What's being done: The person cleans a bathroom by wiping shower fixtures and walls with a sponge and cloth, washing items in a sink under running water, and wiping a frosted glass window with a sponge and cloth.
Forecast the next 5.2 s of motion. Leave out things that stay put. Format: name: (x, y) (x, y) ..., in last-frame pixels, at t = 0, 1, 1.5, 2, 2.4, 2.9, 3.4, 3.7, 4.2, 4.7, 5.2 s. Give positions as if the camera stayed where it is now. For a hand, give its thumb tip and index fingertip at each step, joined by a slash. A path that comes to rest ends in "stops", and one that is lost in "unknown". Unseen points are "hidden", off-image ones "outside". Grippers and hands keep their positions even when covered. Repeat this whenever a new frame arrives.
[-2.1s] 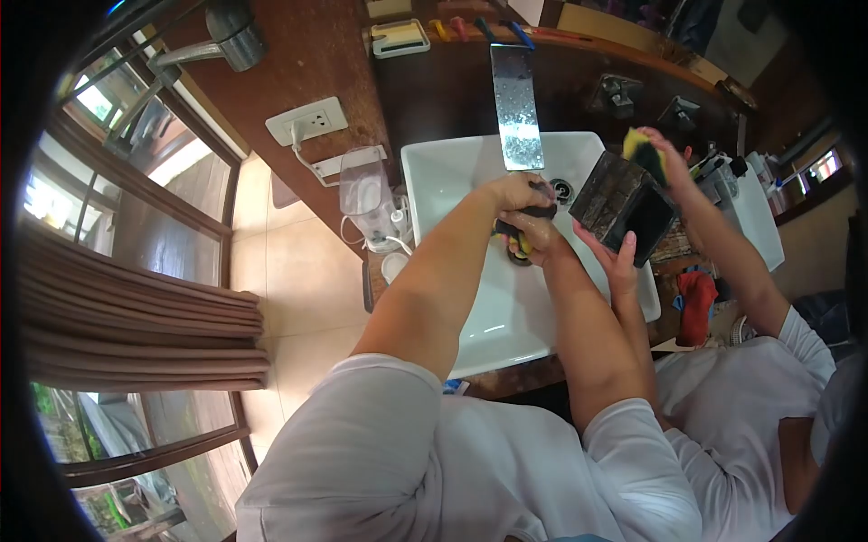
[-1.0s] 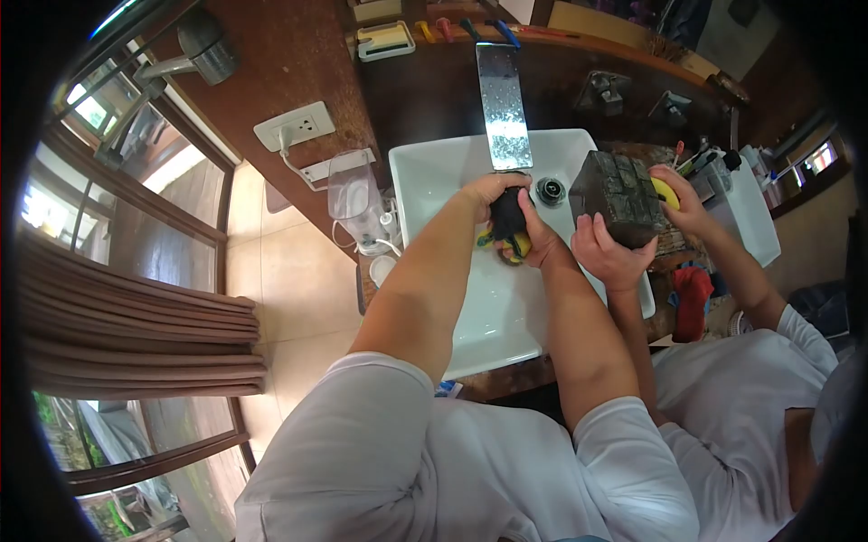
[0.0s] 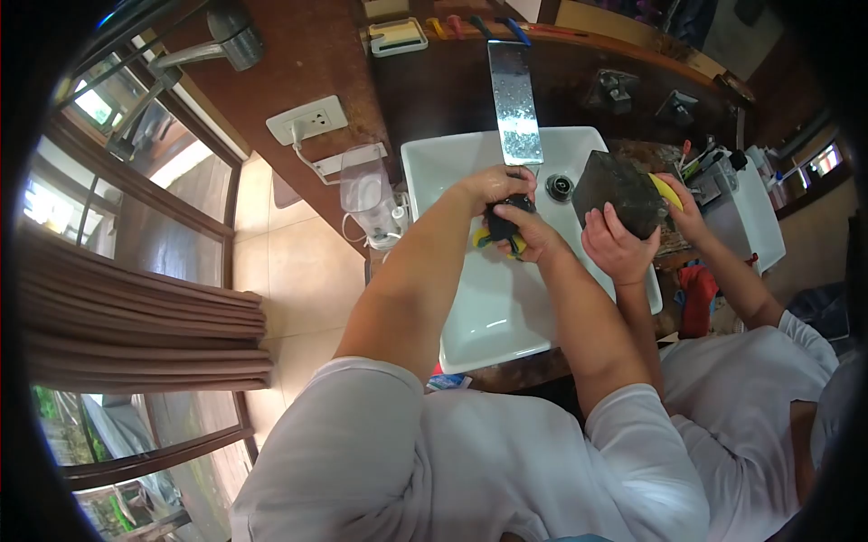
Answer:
dark gray cloth: (507, 217) (496, 182) (490, 246) (483, 264) (486, 281) (478, 303) (481, 297) (505, 308) (493, 325) (511, 521) outside
yellow and green sponge: (502, 240) (505, 216) (514, 201) (513, 209) (512, 216) (511, 224) (487, 231) (495, 271) (507, 354) (511, 514) outside
left hand: (535, 185)/(535, 188) (482, 135)/(473, 132) (481, 191)/(481, 192) (474, 211)/(475, 212) (474, 230)/(473, 228) (464, 252)/(464, 252) (468, 251)/(464, 250) (516, 283)/(495, 256) (504, 301)/(489, 268) (525, 520)/(542, 509) outside
right hand: (504, 202)/(489, 211) (491, 210)/(501, 200) (513, 186)/(518, 176) (503, 195)/(499, 219) (495, 212)/(501, 214) (506, 195)/(513, 194) (483, 238)/(484, 236) (507, 259)/(507, 250) (518, 356)/(516, 334) (529, 512)/(528, 496) outside

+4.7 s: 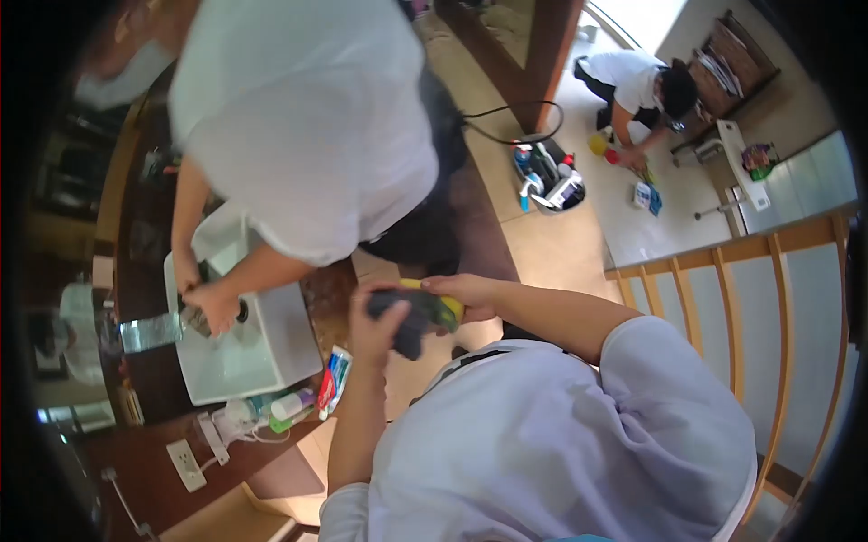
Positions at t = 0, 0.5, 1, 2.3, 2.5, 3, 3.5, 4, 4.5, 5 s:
dark gray cloth: (403, 322) (569, 215) (627, 193) hidden hidden hidden (727, 166) (795, 227) (810, 239) (829, 195)
yellow and green sponge: (437, 305) (619, 252) (635, 313) (718, 231) (717, 258) (727, 318) (747, 286) (757, 323) (790, 334) hidden
left hand: (399, 307)/(385, 289) (571, 211)/(572, 197) (643, 191)/(642, 187) (582, 117)/(578, 115) (605, 115)/(602, 113) (667, 134)/(663, 131) (734, 171)/(731, 168) (799, 227)/(797, 228) (815, 239)/(812, 238) (831, 194)/(830, 190)
right hand: (425, 288)/(412, 290) (619, 244)/(614, 242) (635, 311)/(641, 308) (717, 229)/(717, 232) (714, 257)/(717, 259) (728, 318)/(731, 323) (746, 281)/(743, 287) (764, 325)/(759, 329) (795, 333)/(793, 334) unknown

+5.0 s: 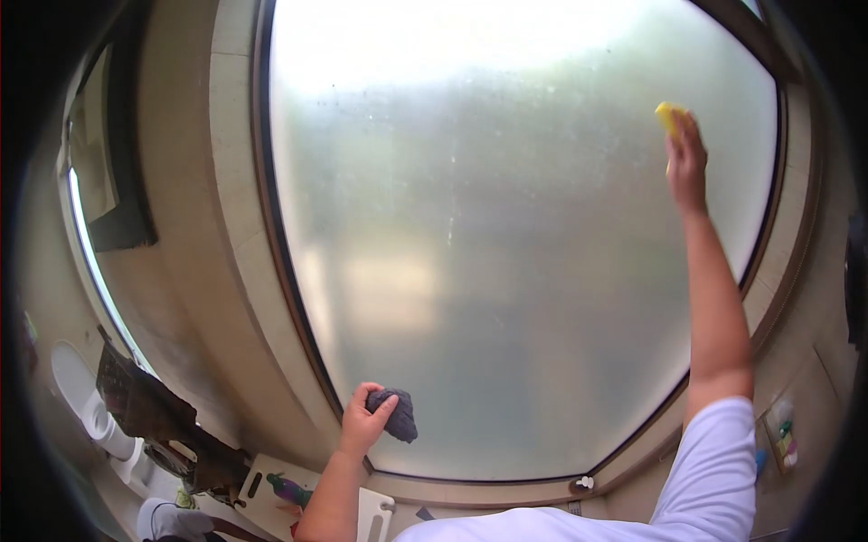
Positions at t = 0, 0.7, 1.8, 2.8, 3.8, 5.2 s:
dark gray cloth: (396, 415) (335, 238) (299, 188) (302, 195) (306, 202) (517, 98)
yellow and green sponge: (670, 119) outside outside (290, 64) (380, 55) hidden
left hand: (395, 401)/(386, 395) (337, 222)/(323, 215) (298, 191)/(282, 177) (301, 196)/(285, 182) (301, 195)/(288, 180) (525, 95)/(510, 71)
right hand: (668, 139)/(671, 115) (533, 5)/outside outside (318, 65)/(298, 57) (407, 76)/(400, 37) (449, 5)/outside

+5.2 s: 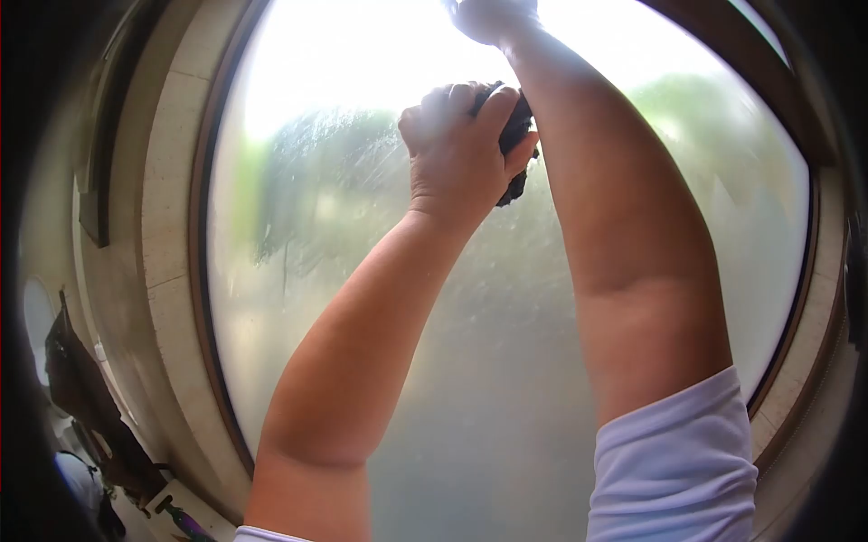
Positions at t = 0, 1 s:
dark gray cloth: (513, 142) (509, 121)
left hand: (526, 140)/(506, 97) (518, 108)/(501, 69)
right hand: (445, 16)/outside (758, 160)/(771, 146)

